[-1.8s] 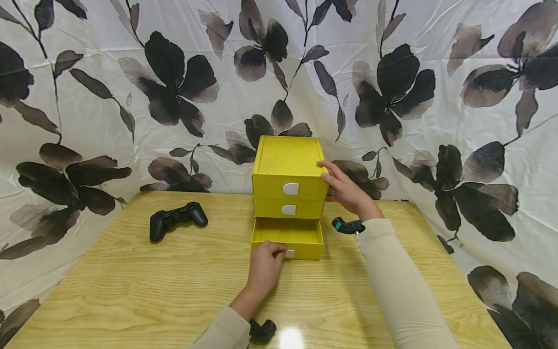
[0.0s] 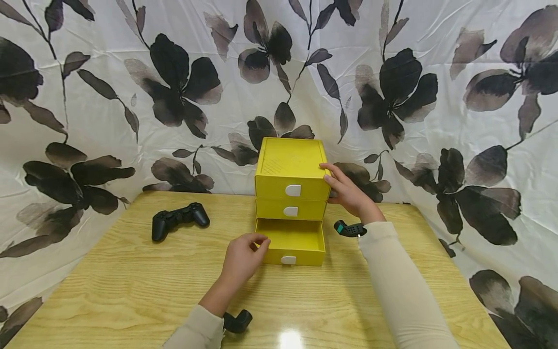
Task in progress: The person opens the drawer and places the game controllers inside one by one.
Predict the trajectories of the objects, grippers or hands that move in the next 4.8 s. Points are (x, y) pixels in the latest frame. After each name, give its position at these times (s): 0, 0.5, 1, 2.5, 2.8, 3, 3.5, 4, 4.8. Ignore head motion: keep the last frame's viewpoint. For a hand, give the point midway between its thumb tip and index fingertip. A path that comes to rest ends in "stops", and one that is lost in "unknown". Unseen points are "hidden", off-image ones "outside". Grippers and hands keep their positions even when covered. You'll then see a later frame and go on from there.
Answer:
left hand: (262, 240) (242, 225) (224, 216) (191, 208) (190, 208) (189, 208) (185, 211) (182, 217) (185, 218)

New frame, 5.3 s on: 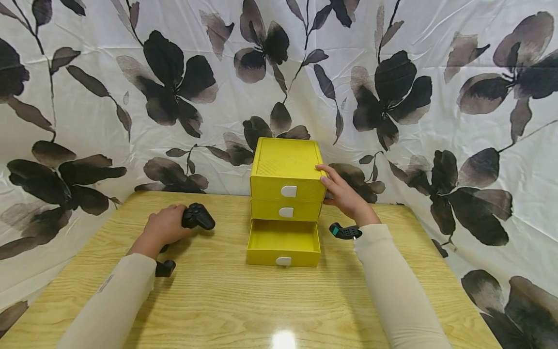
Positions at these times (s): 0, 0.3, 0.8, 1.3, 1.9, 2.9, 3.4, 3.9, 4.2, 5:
black game controller: (185, 218) (190, 217) (200, 217) (207, 215) (218, 214) (241, 216) (253, 218) (266, 218) (272, 218) (287, 222)
left hand: (184, 219) (189, 219) (198, 219) (204, 217) (216, 214) (238, 218) (249, 218) (261, 219) (267, 217) (283, 220)

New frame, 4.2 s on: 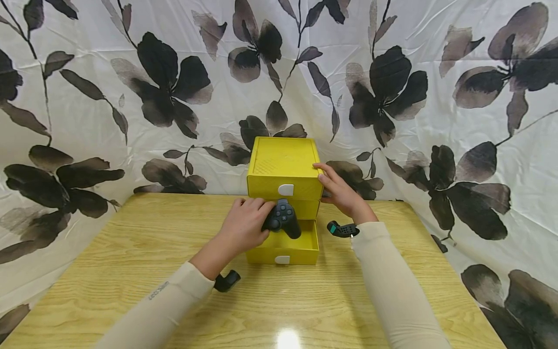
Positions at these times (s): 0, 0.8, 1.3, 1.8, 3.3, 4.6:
black game controller: (269, 217) (284, 221) (287, 224) (288, 229) (287, 237) (286, 238)
left hand: (264, 217) (280, 219) (282, 222) (280, 229) (280, 239) (281, 232)

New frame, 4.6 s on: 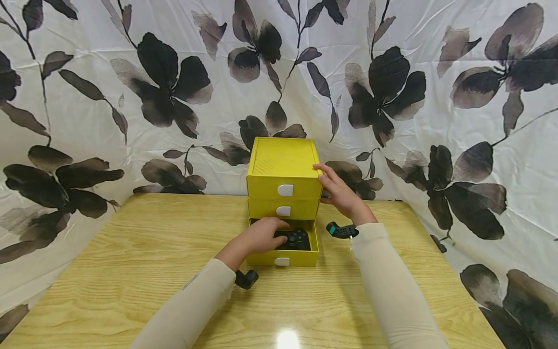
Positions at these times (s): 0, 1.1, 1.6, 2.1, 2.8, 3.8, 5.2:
yellow drawer with white tab: (282, 252) (282, 252) (282, 252) (282, 252) (282, 252) (283, 251) (282, 234)
left hand: (280, 232) (275, 242) (272, 249) (272, 257) (274, 259) (274, 256) (274, 237)

